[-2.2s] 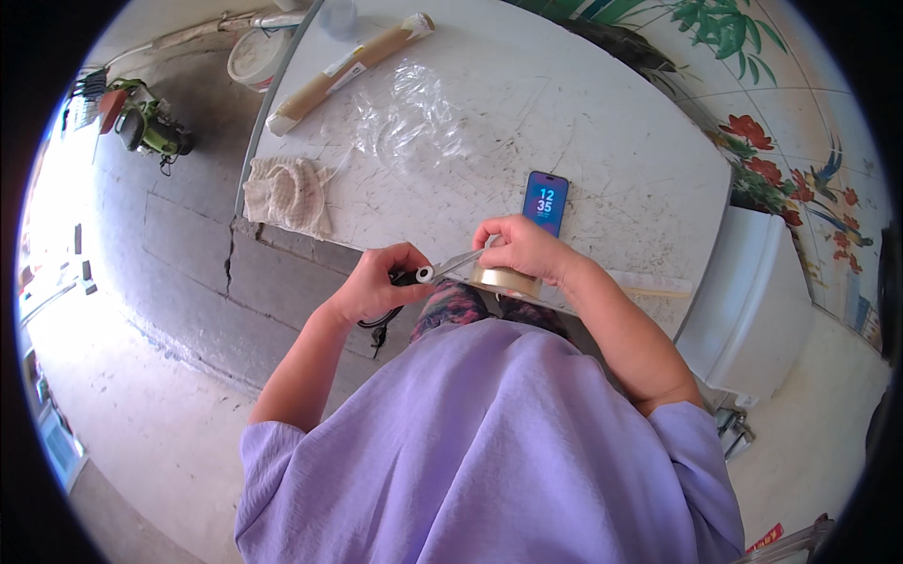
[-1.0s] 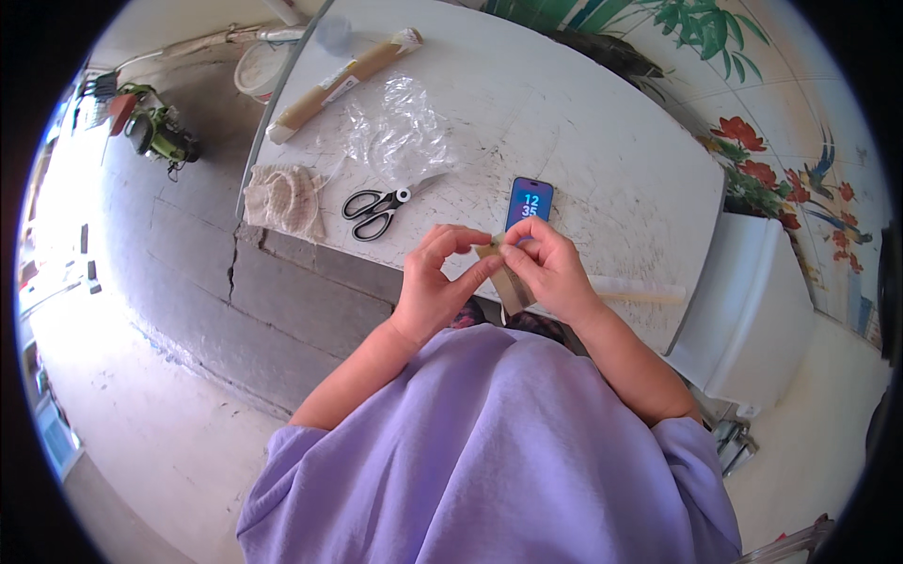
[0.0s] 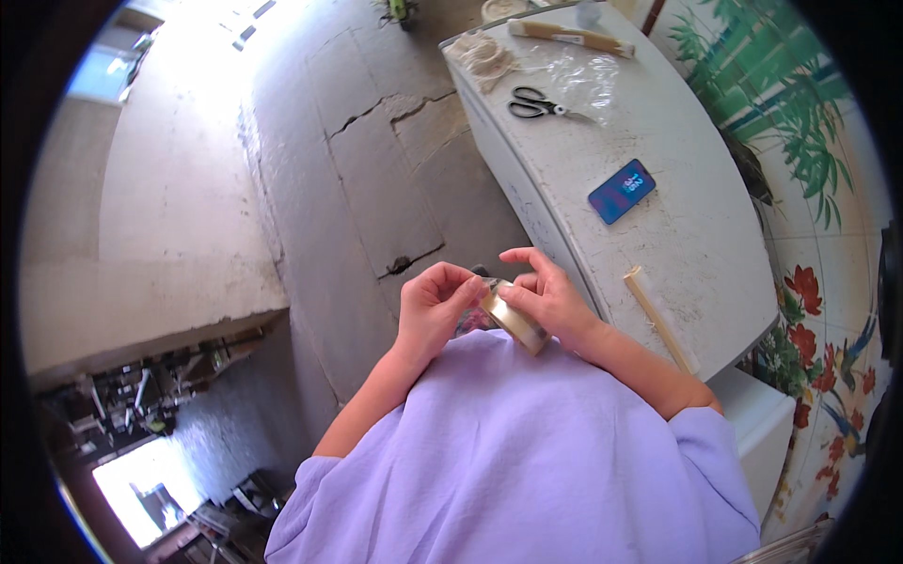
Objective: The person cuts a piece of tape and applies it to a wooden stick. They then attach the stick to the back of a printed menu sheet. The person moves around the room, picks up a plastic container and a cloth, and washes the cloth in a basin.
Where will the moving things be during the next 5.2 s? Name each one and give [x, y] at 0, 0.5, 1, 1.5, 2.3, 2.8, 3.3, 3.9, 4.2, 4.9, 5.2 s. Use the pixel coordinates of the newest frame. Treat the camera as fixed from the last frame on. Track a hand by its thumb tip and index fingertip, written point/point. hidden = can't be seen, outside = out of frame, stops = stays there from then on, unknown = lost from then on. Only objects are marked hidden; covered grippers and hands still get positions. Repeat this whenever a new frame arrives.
roll of clear tape: [515, 319] [444, 327] [360, 357] [346, 419] [339, 440] [332, 449] [330, 449] [329, 449] [332, 449] [341, 435] [336, 431]
left hand: [477, 281]/[477, 283] [424, 320]/[422, 322] [362, 360]/[359, 360] [330, 399]/[326, 396] [304, 407]/[311, 406] [303, 428]/[304, 414] [305, 430]/[305, 424] [309, 434]/[308, 431] [312, 433]/[311, 430] [324, 423]/[325, 418] [321, 422]/[323, 418]
right hand: [506, 293]/[500, 278] [435, 329]/[444, 314] [370, 361]/[376, 355] [309, 361]/[312, 356] [318, 409]/[330, 406] [308, 419]/[317, 416] [309, 423]/[310, 419] [310, 421]/[316, 419] [311, 423]/[316, 415] [318, 413]/[318, 407] [318, 412]/[317, 407]

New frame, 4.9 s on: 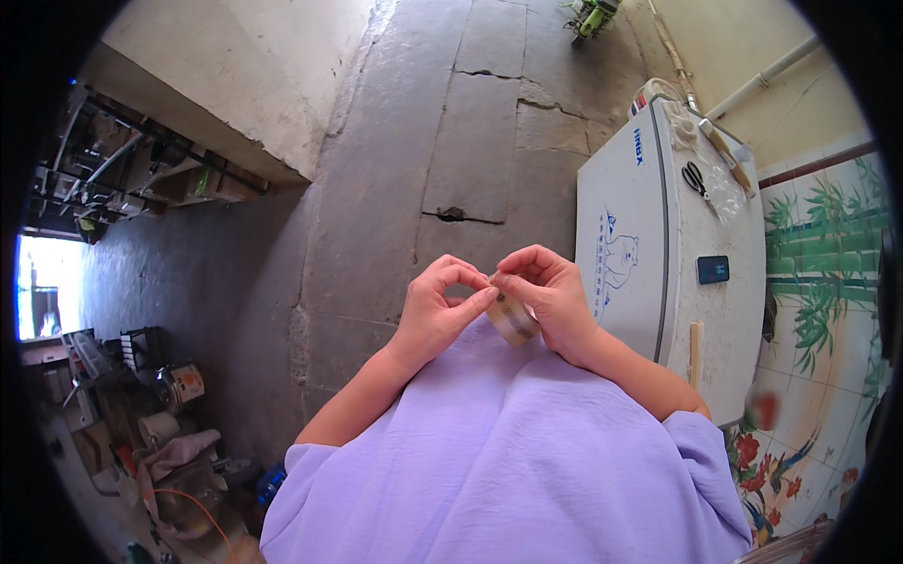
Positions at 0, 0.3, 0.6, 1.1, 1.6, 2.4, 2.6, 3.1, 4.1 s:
black-handled scissors: [700, 188] [700, 188] [700, 188] [700, 188] [700, 188] [695, 192] [696, 186] [680, 129] [361, 181]
roll of clear tape: [511, 317] [509, 309] [503, 289] [500, 271] [515, 211] [605, 138] [614, 131] [614, 122] [331, 249]
left hand: [491, 292]/[488, 289] [491, 289]/[485, 287] [480, 285]/[481, 281] [469, 282]/[480, 275] [505, 226]/[515, 233] [598, 130]/[599, 141] [608, 124]/[609, 133] [609, 117]/[609, 123] [346, 252]/[344, 255]
right hand: [504, 276]/[505, 270] [505, 275]/[504, 269] [514, 256]/[508, 252] [504, 260]/[504, 237] [523, 225]/[521, 198] [676, 193]/[683, 181] [678, 194]/[683, 180] [657, 134]/[651, 137] [396, 199]/[384, 192]

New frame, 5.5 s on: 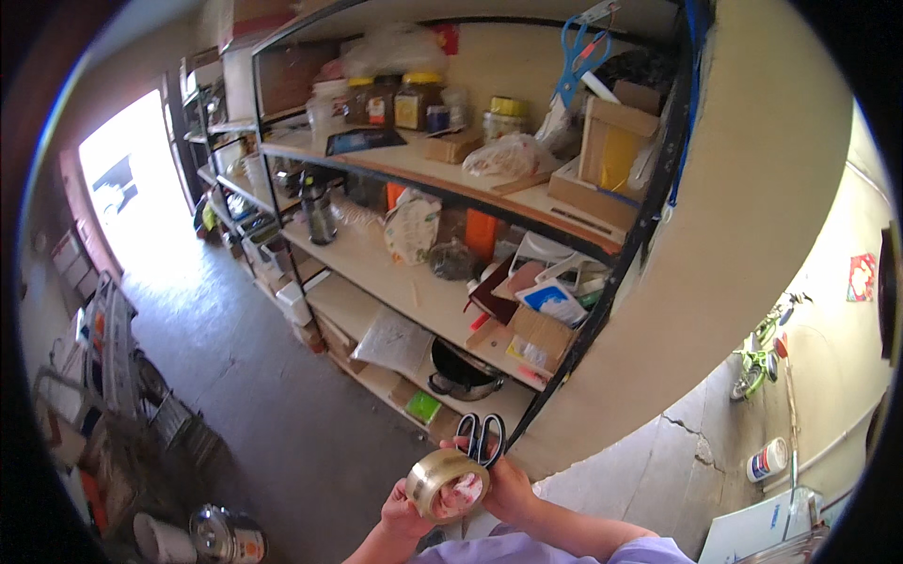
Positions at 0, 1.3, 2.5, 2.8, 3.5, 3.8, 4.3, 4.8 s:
black-handled scissors: [480, 448] [604, 72] hidden hidden hidden hidden hidden hidden
roll of clear tape: [449, 486] [429, 294] hidden hidden hidden hidden hidden hidden
left hand: [408, 502]/[432, 488] [391, 311]/[404, 304] unknown
right hand: [499, 448]/[457, 444] [589, 99]/[617, 57] [557, 559]/[564, 558] outside outside outside outside [786, 531]/[792, 533]

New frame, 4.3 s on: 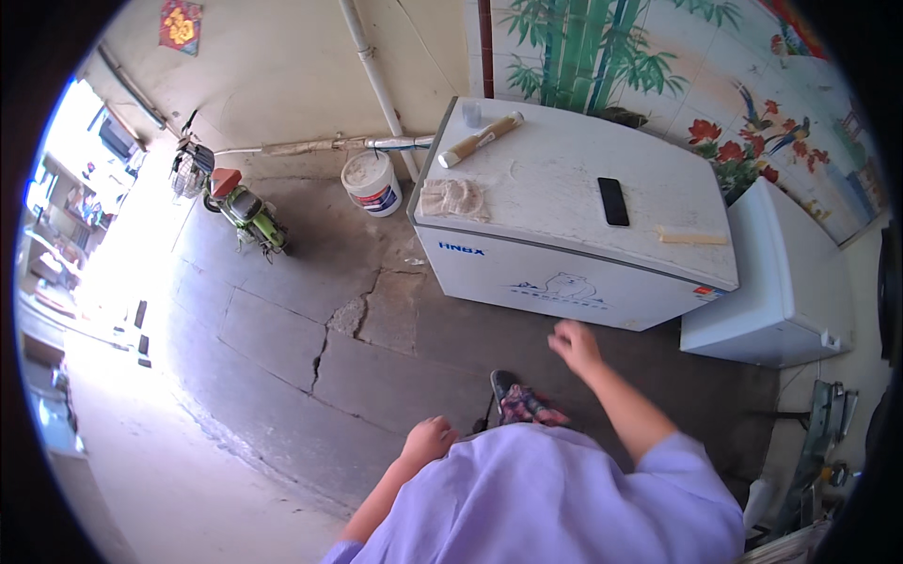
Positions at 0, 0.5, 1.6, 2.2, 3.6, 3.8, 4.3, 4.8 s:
clear plastic wrap: [411, 254] [411, 254] [411, 254] [427, 245] [377, 259] [378, 217] [437, 132] [488, 216]
white zip tie: hidden [515, 179] [483, 212] hidden [476, 209] [481, 212] [499, 196] [522, 175]
left hand: [458, 435]/[451, 434] [374, 365]/[375, 367] [384, 231]/[383, 235] [410, 246]/[413, 236] [373, 230]/[380, 228] [380, 180]/[383, 181] [452, 143]/[462, 126] [457, 183]/[477, 168]
right hand: [552, 343]/[561, 336] [502, 201]/[511, 184] [476, 213]/[475, 217] [484, 207]/[491, 213] [477, 211]/[476, 214] [475, 201]/[475, 207] [464, 129]/[456, 135] [502, 172]/[506, 173]

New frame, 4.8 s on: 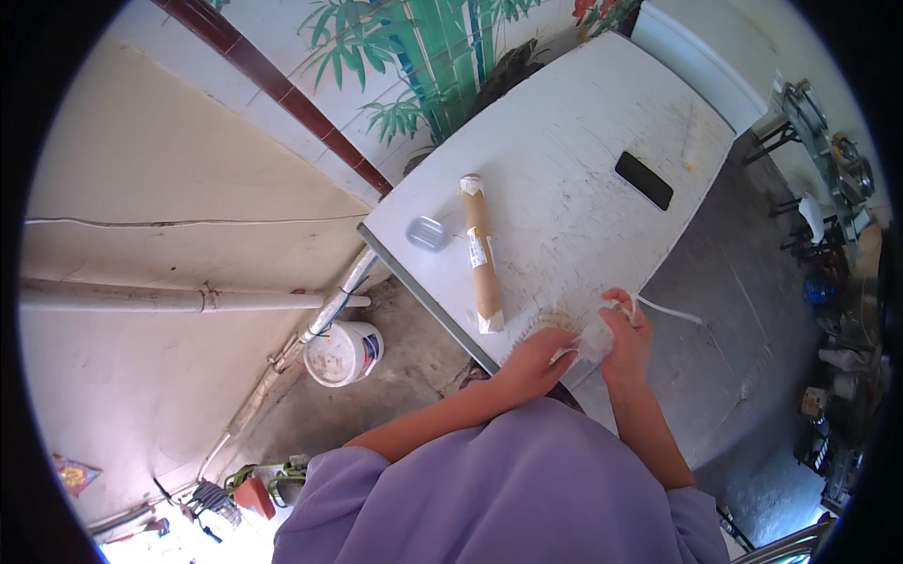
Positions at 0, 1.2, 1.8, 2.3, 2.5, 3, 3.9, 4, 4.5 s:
clear plastic wrap: [597, 336] [517, 356] hidden hidden hidden [563, 444] [611, 445] [617, 433] [627, 407]
white zip tie: [657, 307] [521, 312] [599, 345] [597, 352] [596, 355] [594, 362] [645, 371] [645, 359] [539, 463]
small plastic container: [427, 234] [427, 234] [426, 231] [497, 347] [514, 367] [574, 389] [626, 394] [629, 383] [605, 369]
cardboard tube: [480, 252] [480, 252] [480, 252] [480, 252] [480, 252] [483, 250] [580, 341] [566, 324] [449, 385]
beige knitted cloth: [543, 327] [543, 327] [543, 327] [543, 327] [543, 327] [543, 327] [543, 327] [578, 372] [527, 426]
left hand: [574, 363]/[578, 330] [517, 356]/[519, 323] [440, 234]/[418, 215] [501, 371]/[497, 312] [515, 390]/[511, 328] [491, 244]/[451, 227] [554, 372]/[551, 342] [548, 361]/[544, 341] [463, 394]/[471, 376]
right hand: [608, 308]/[606, 300] [522, 335]/[522, 324] [596, 367]/[592, 406] [514, 351]/[507, 361] [515, 367]/[513, 370] [587, 400]/[563, 388] [639, 405]/[617, 389] [640, 394]/[616, 380] [623, 371]/[594, 360]

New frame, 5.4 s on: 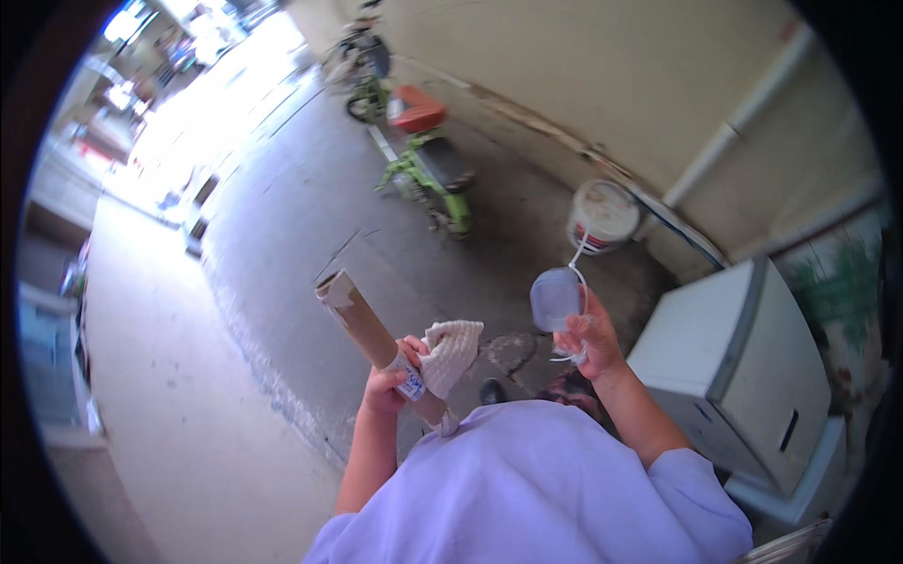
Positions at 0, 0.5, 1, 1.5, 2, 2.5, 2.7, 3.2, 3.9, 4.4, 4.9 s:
clear plastic wrap: [571, 350] [368, 273] [278, 171] [240, 124] [232, 82] [229, 59] [225, 53] [219, 41] [238, 9] [271, 19] hidden
white zip tie: [576, 265] [338, 234] [220, 205] [236, 114] [229, 77] [230, 53] [229, 50] [217, 39] [226, 19] hidden hidden
small plastic container: [557, 299] [344, 258] [224, 218] [235, 123] [226, 84] [226, 60] [223, 58] [217, 45] [234, 14] [253, 8] [257, 14]
cardboard tube: [387, 352] [271, 356] [287, 355] [209, 210] [199, 142] [198, 99] [195, 69] [208, 43] [234, 8] outside [266, 10]
beige knitted cloth: [449, 352] [250, 339] [209, 235] [197, 189] [193, 122] [195, 81] [196, 51] [205, 31] [233, 1] outside [265, 12]
left hand: [405, 380]/[417, 367] [300, 365]/[297, 362] [315, 361]/[319, 373] [224, 219]/[223, 229] [225, 184]/[224, 196] [205, 105]/[208, 108] [200, 77]/[205, 77] [209, 50]/[218, 49] [229, 19]/[240, 16] [251, 8]/[257, 7] [257, 12]/[260, 15]
right hand: [567, 327]/[561, 293] [344, 262]/[347, 253] [223, 211]/[229, 213] [235, 118]/[239, 123] [227, 81]/[231, 82] [225, 57]/[230, 59] [221, 56]/[229, 57] [214, 45]/[218, 41] [233, 11]/[234, 9] [272, 19]/[272, 19] [281, 45]/[282, 47]

